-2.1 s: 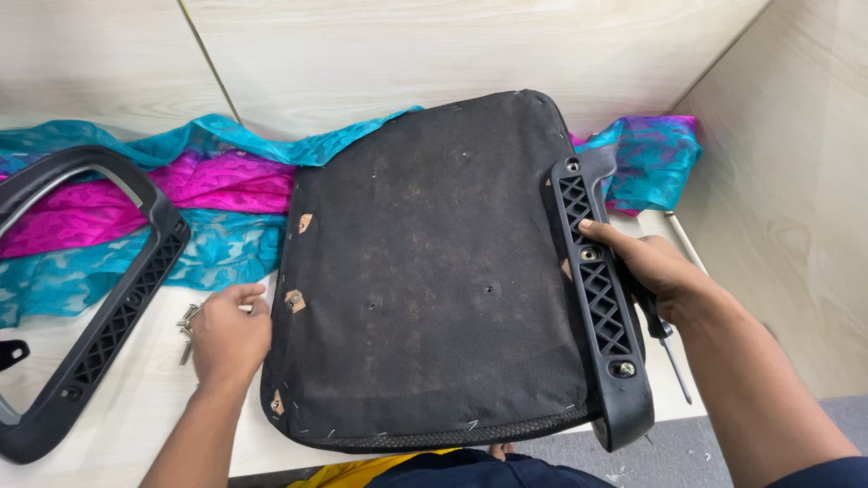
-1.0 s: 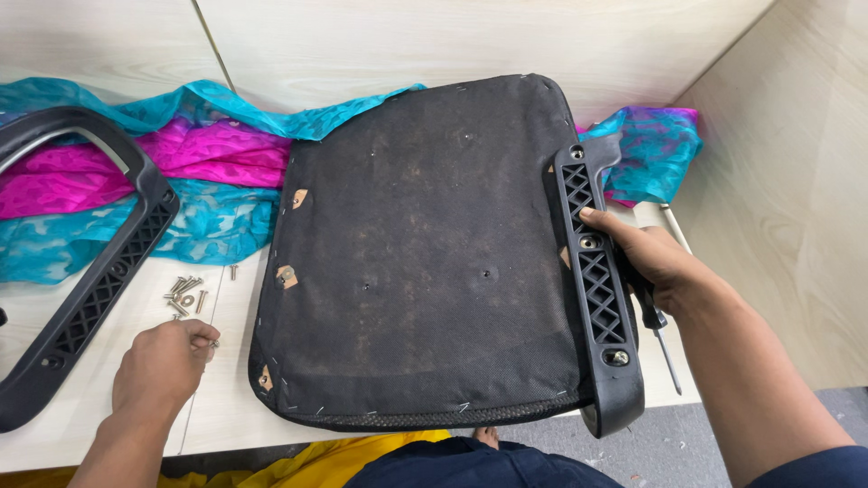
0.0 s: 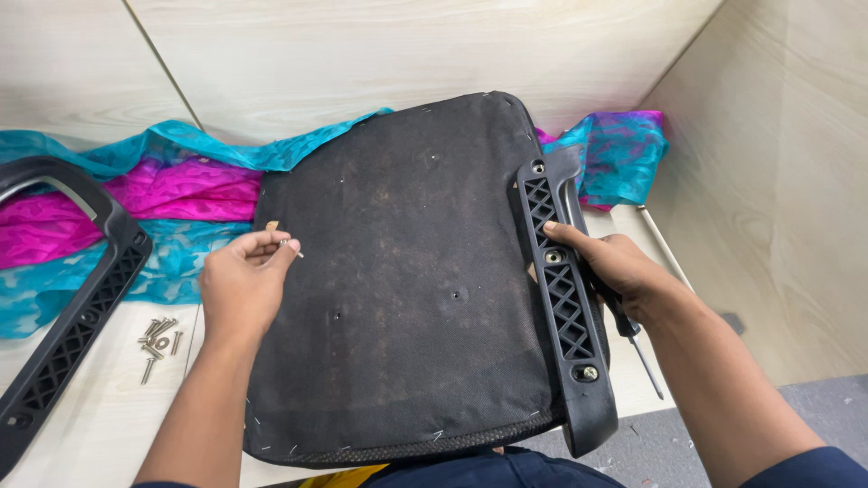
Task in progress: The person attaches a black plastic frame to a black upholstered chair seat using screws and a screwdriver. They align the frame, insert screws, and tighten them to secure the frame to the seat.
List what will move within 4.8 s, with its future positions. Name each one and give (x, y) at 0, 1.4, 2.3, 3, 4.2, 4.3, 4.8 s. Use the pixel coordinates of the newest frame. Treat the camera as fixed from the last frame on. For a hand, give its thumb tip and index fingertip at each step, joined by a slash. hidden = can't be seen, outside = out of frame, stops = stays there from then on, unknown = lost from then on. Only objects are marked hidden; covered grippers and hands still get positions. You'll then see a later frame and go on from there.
silver screw: (292, 249) hidden (538, 279) (551, 256) (559, 252) stops
left hand: (292, 248)/(283, 243) (544, 306)/(528, 315) (549, 284)/(542, 278) (555, 258)/(549, 257) (551, 253)/(557, 245) (554, 254)/(558, 246) (570, 247)/(568, 230)

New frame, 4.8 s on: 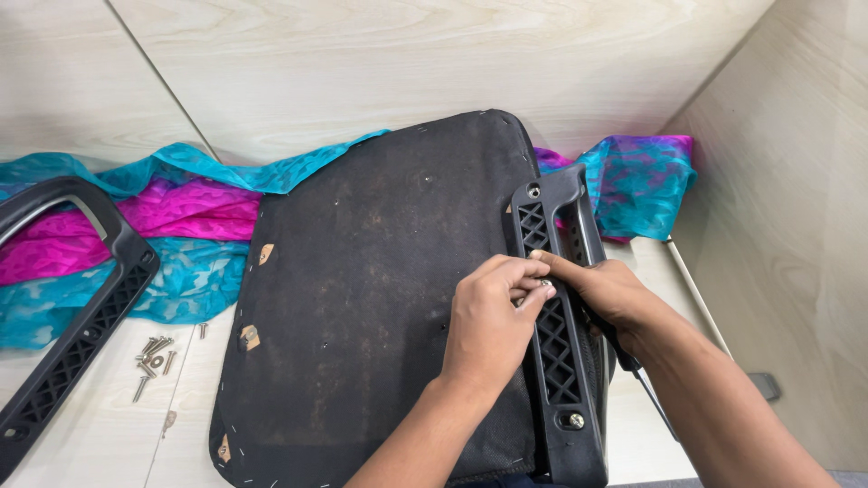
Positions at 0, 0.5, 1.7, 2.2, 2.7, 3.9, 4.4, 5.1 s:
silver screw: (547, 285) (545, 284) (531, 287) (529, 289) (527, 285) (541, 280) stops
left hand: (553, 285)/(553, 266) (545, 281)/(537, 278) (570, 296)/(491, 245) (570, 298)/(489, 249) (566, 280)/(497, 254) (559, 289)/(528, 250) (542, 286)/(538, 279) (543, 282)/(540, 279)
right hand: (538, 256)/(561, 300) (538, 254)/(561, 297) (541, 237)/(560, 296) (542, 243)/(548, 306) (535, 255)/(552, 300) (539, 248)/(555, 292) stops

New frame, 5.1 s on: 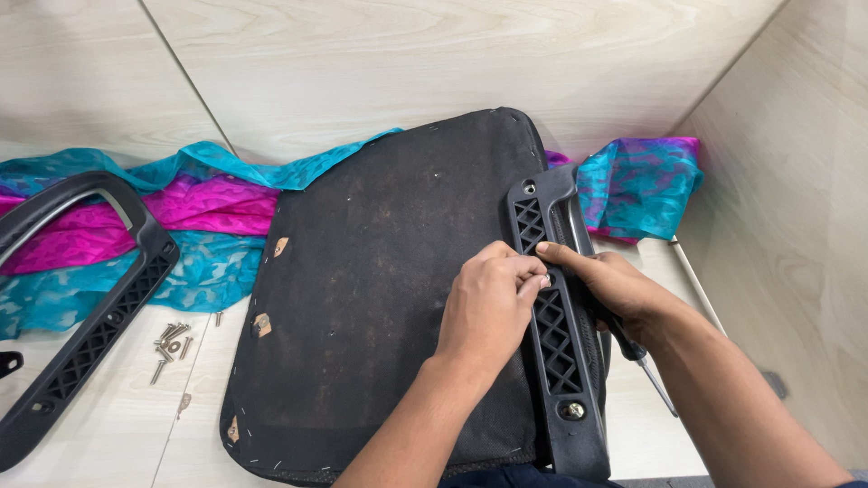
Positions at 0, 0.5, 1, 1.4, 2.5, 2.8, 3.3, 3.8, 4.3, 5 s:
silver screw: (545, 279) hidden hidden hidden hidden hidden hidden hidden (539, 288) (529, 298)
left hand: (546, 277)/(544, 275) (548, 278)/(541, 277) (558, 284)/(529, 282) (549, 289)/(552, 280) (554, 276)/(540, 280) (547, 280)/(547, 276) (553, 282)/(539, 285) (556, 285)/(533, 289) (514, 298)/(530, 291) (439, 347)/(445, 355)

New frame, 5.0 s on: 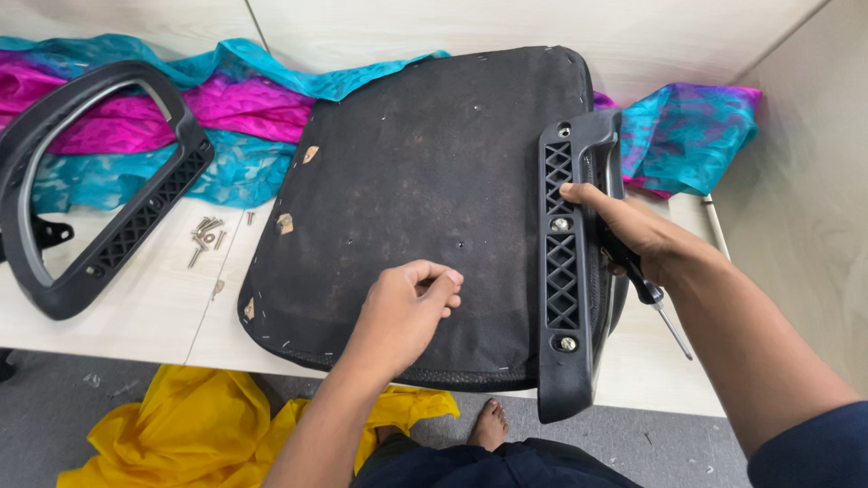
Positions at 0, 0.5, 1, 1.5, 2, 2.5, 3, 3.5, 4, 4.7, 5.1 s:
black upholstered chair seat: (423, 217) (435, 229) (444, 253) (416, 301) (402, 315) (390, 303) (366, 276) (396, 288) (446, 290) (431, 277) (433, 267)
black plastic armrest frame: (564, 258) (545, 247) (532, 275) (498, 340) (452, 383) (444, 473) (408, 472) outside (394, 449) (373, 420) (376, 409)
black-handled screwdriver: (650, 293) (646, 279) (641, 311) (607, 386) (677, 348) (620, 145) (578, 197) (640, 280) (688, 366) (679, 378) (613, 298)
left hand: (455, 275)/(459, 285) (623, 269)/(619, 315) (556, 293)/(568, 285) (462, 364)/(503, 352) (404, 405)/(436, 390) (341, 462)/(371, 429) outside/(306, 464) (269, 479)/(268, 460) (333, 422)/(313, 408) (314, 388)/(314, 380) (262, 395)/(311, 374)
right hand: (567, 190)/(577, 233) (553, 190)/(550, 222) (546, 207)/(547, 244) (520, 261)/(525, 299) (546, 265)/(566, 314) (517, 107)/(560, 149) (488, 161)/(497, 179) (567, 223)/(567, 236) (636, 285)/(630, 300) (598, 317)/(621, 339) (598, 307)/(631, 293)

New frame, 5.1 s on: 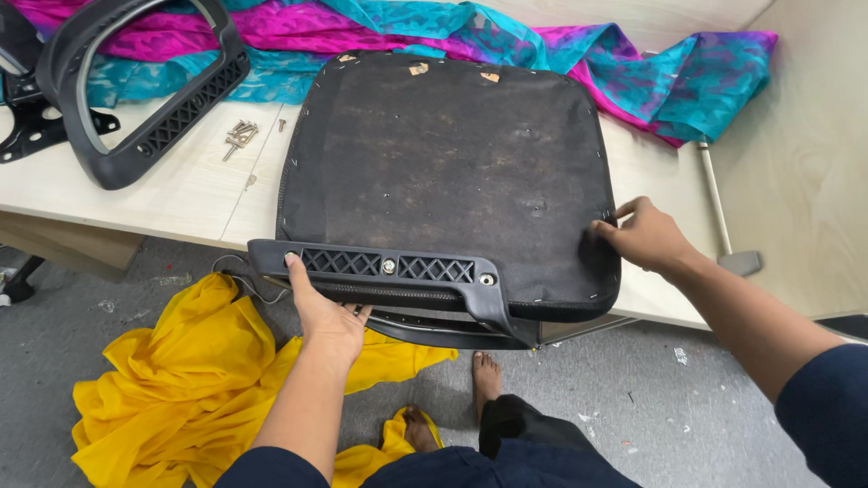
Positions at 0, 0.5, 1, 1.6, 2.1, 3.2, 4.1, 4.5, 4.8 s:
black plastic armrest frame: (389, 274) (385, 272) (385, 272) (385, 272) (385, 272) (385, 272) (372, 273) stops
black-handled screwdriver: (606, 224) (584, 226) (559, 228) (455, 185) (475, 180) (455, 181) stops
silver screw: (229, 153) (229, 153) (229, 153) (229, 153) (232, 137) (374, 161) (480, 268) (482, 277) (476, 276)
left hand: (291, 258)/(330, 266) (239, 263)/(291, 305) (206, 222)/(182, 221) (240, 162)/(224, 153) (238, 144)/(233, 151) (367, 167)/(378, 164) (442, 303)/(451, 252) (442, 301)/(451, 253) (444, 309)/(450, 260)
right hand: (591, 225)/(623, 221) (480, 224)/(503, 248) (470, 182)/(496, 213) (449, 189)/(429, 170) (430, 180)/(417, 143) (401, 171)/(387, 139) (493, 267)/(481, 258) (498, 272)/(487, 269) (493, 278)/(482, 267)

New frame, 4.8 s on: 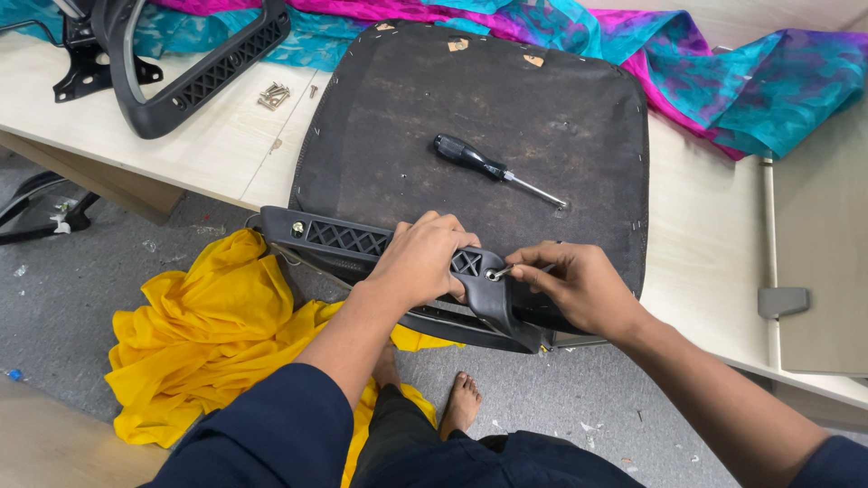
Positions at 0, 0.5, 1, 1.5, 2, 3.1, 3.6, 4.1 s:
black-handled screwdriver: (494, 169) (494, 169) (494, 169) (494, 169) (494, 169) (492, 174) (506, 195) (510, 194)
left hand: (462, 302)/(476, 253) (461, 302)/(476, 249) (458, 303)/(473, 249) (458, 304)/(471, 247) (457, 305)/(470, 249) (446, 295)/(464, 230) (485, 287)/(485, 263) (499, 286)/(497, 276)
right hand: (518, 277)/(508, 264) (507, 279)/(499, 268) (496, 283)/(483, 270) (484, 281)/(503, 274) (490, 281)/(494, 269) (546, 222)/(547, 204) (552, 256)/(560, 250) (524, 216)/(526, 163)

